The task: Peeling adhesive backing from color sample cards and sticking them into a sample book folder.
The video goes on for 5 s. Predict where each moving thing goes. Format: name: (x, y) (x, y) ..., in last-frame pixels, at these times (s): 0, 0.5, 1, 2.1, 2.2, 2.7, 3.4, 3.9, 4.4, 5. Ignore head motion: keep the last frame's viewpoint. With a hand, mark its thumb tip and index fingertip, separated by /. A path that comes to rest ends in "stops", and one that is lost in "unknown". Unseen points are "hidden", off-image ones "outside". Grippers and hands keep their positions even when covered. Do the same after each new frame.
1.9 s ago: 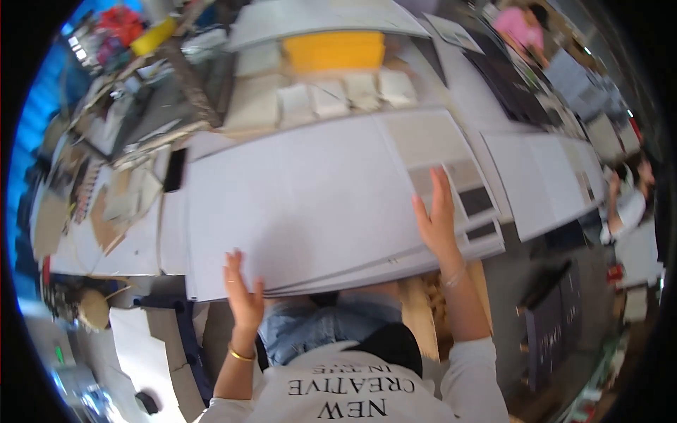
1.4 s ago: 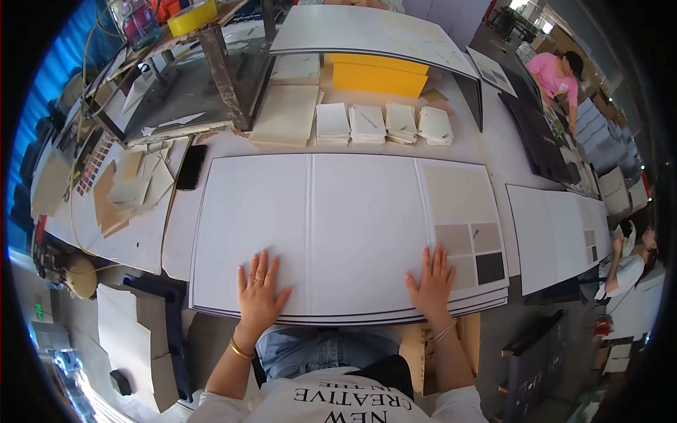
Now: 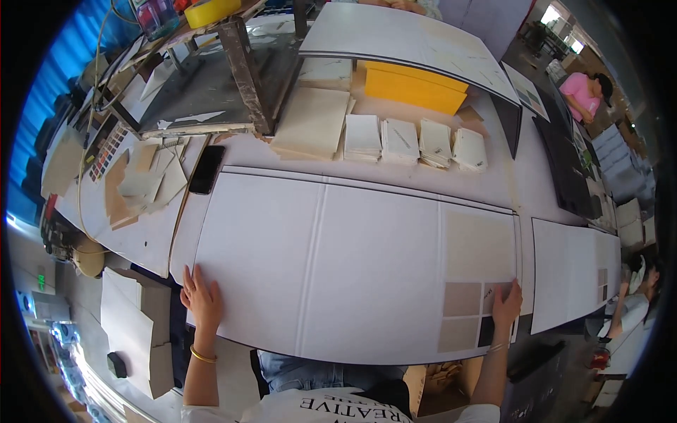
open white sample book folder: (358, 269) (371, 260) stops
large cream sample card: (310, 123) (310, 123) (307, 135) (379, 295) (382, 316) (459, 391) (272, 316) (297, 313) (324, 309) (348, 298)
tan adhesive backing paper: hidden hidden hidden hidden hidden hidden (255, 311) (279, 312) (321, 295) (357, 294)
left hand: (212, 281)/(195, 261) (294, 157)/(299, 134) (285, 161)/(278, 160) (308, 297)/(310, 292) (294, 291)/(290, 282) (212, 332)/(213, 296) (195, 303)/(194, 291) (215, 293)/(214, 280) (255, 276)/(250, 268) (254, 369)/(250, 363)
right hand: (498, 287)/(516, 279) (403, 295)/(411, 274) (355, 315)/(354, 303) (374, 302)/(379, 276) (377, 305)/(369, 294) (388, 349)/(395, 351) (382, 388)/(385, 379) (398, 400)/(402, 400) (404, 391)/(406, 381) (388, 318)/(379, 303)

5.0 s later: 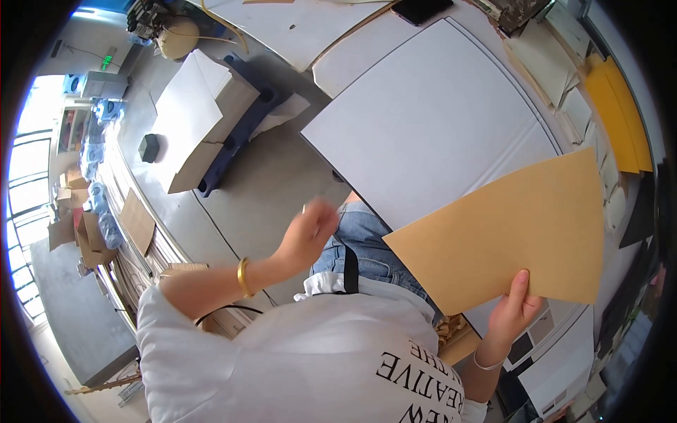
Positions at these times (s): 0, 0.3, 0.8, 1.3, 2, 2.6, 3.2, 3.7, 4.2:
large cream sample card: (511, 233) (497, 226) (482, 228) (490, 213) (539, 259) (528, 223) (520, 219) (529, 239) (529, 229)
tan adhesive backing paper: (511, 233) (497, 226) (482, 228) (490, 213) (539, 259) (528, 223) (520, 219) (529, 239) (529, 229)
left hand: (338, 229)/(337, 219) (308, 303)/(307, 286) (317, 293)/(323, 277) (295, 289)/(300, 278) (387, 247)/(401, 248) (403, 346)/(406, 345) (488, 166)/(489, 130) (397, 276)/(400, 273) (378, 288)/(382, 288)
right hand: (521, 277)/(521, 257) (509, 269)/(503, 254) (496, 271)/(490, 261) (499, 260)/(488, 268) (529, 293)/(523, 283) (520, 260)/(511, 253) (521, 257)/(513, 252) (525, 278)/(517, 273) (524, 269)/(514, 262)

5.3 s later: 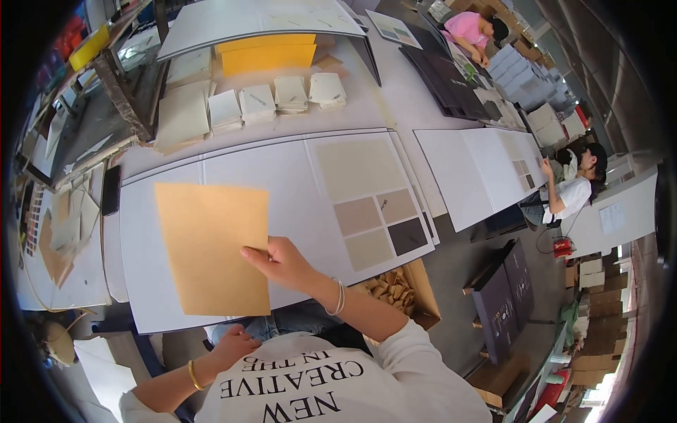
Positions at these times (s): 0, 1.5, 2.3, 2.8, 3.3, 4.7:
large cream sample card: (217, 249) (245, 231) (298, 272) (305, 215) (297, 216) (293, 213)
tan adhesive backing paper: (217, 249) (245, 231) (298, 272) (305, 215) (297, 216) (293, 213)
left hand: (249, 351)/(253, 349) (208, 214)/(211, 199) (246, 211)/(248, 192) (224, 223)/(223, 196) (211, 238)/(213, 210) (227, 240)/(231, 218)
right hand: (244, 251)/(248, 257) (284, 221)/(295, 209) (254, 216)/(267, 212) (237, 224)/(245, 221) (225, 238)/(237, 233) (233, 237)/(238, 227)

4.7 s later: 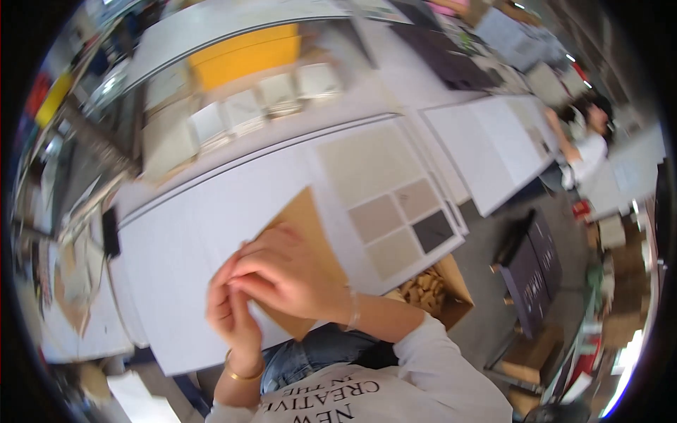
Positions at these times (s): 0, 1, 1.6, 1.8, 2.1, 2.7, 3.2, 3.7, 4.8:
large cream sample card: (301, 238) (274, 265) (264, 266) (268, 264) (272, 261) (268, 263) (269, 266) (266, 282) (302, 331)
tan adhesive backing paper: (301, 238) (274, 265) (264, 266) (268, 264) (272, 261) (268, 263) (269, 266) (266, 282) (302, 331)
left hand: (233, 280)/(233, 255) (251, 263)/(252, 239) (250, 262)/(245, 238) (252, 261)/(248, 238) (247, 261)/(245, 244) (245, 263)/(243, 243) (240, 264)/(244, 242) (242, 273)/(244, 249) (257, 308)/(258, 304)
right hand: (238, 280)/(239, 270) (255, 256)/(256, 250) (252, 256)/(252, 253) (252, 258)/(253, 251) (248, 258)/(250, 250) (244, 258)/(249, 249) (247, 254)/(247, 248) (246, 265)/(250, 258) (268, 300)/(270, 298)

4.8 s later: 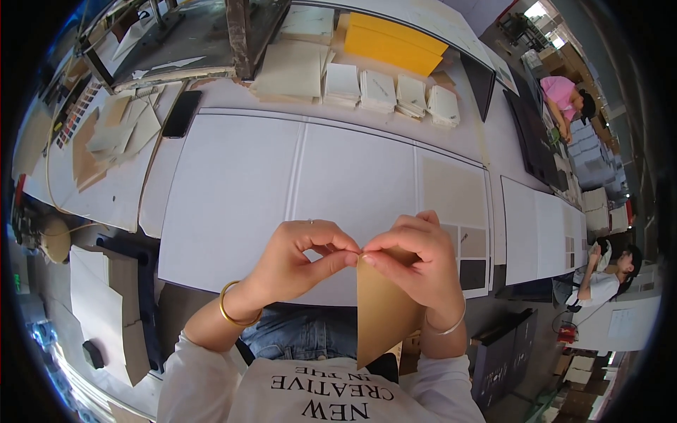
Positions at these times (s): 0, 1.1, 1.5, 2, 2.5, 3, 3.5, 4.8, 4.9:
large cream sample card: (386, 296) (380, 299) (376, 297) (375, 295) (376, 291) (372, 282) (338, 271) (353, 268) (343, 290)
tan adhesive backing paper: (386, 296) (380, 299) (376, 297) (375, 295) (376, 291) (372, 282) (360, 287) (371, 252) (377, 258)
left hand: (351, 257)/(355, 254) (347, 258)/(352, 258) (345, 255)/(352, 256) (347, 252)/(353, 253) (348, 251)/(354, 252) (342, 247)/(343, 244) (341, 249)/(339, 243) (352, 244)/(351, 242) (356, 243)/(354, 242)
right hand: (369, 255)/(375, 253) (362, 256)/(368, 255) (360, 254)/(366, 253) (359, 253)/(366, 252) (362, 253)/(368, 250) (363, 240)/(373, 235) (341, 249)/(350, 240) (369, 230)/(380, 186) (354, 248)/(363, 213)

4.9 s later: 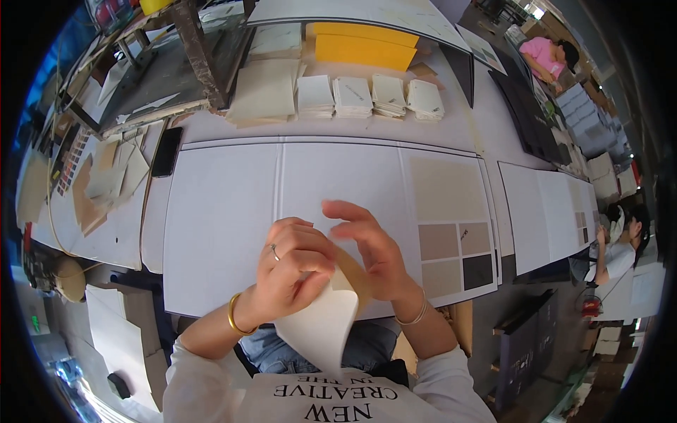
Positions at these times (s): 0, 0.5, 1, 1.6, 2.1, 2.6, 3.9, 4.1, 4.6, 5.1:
large cream sample card: (323, 312) (354, 206) (329, 253) (336, 244) (363, 195) (351, 192) (351, 194) (352, 194) (352, 194) (345, 190)
tan adhesive backing paper: (354, 277) (362, 275) (373, 299) (368, 297) (399, 250) (397, 248) (402, 249) (402, 248) (404, 249) hidden
left hand: (332, 264)/(325, 265) (230, 205)/(220, 203) (229, 244)/(221, 241) (258, 219)/(253, 212) (267, 239)/(268, 217) (298, 271)/(303, 236) (305, 270)/(302, 231) stops
right hand: (333, 268)/(334, 234) (414, 219)/(419, 214) (400, 249)/(411, 221) (406, 243)/(403, 229) (411, 183)/(404, 179) stops

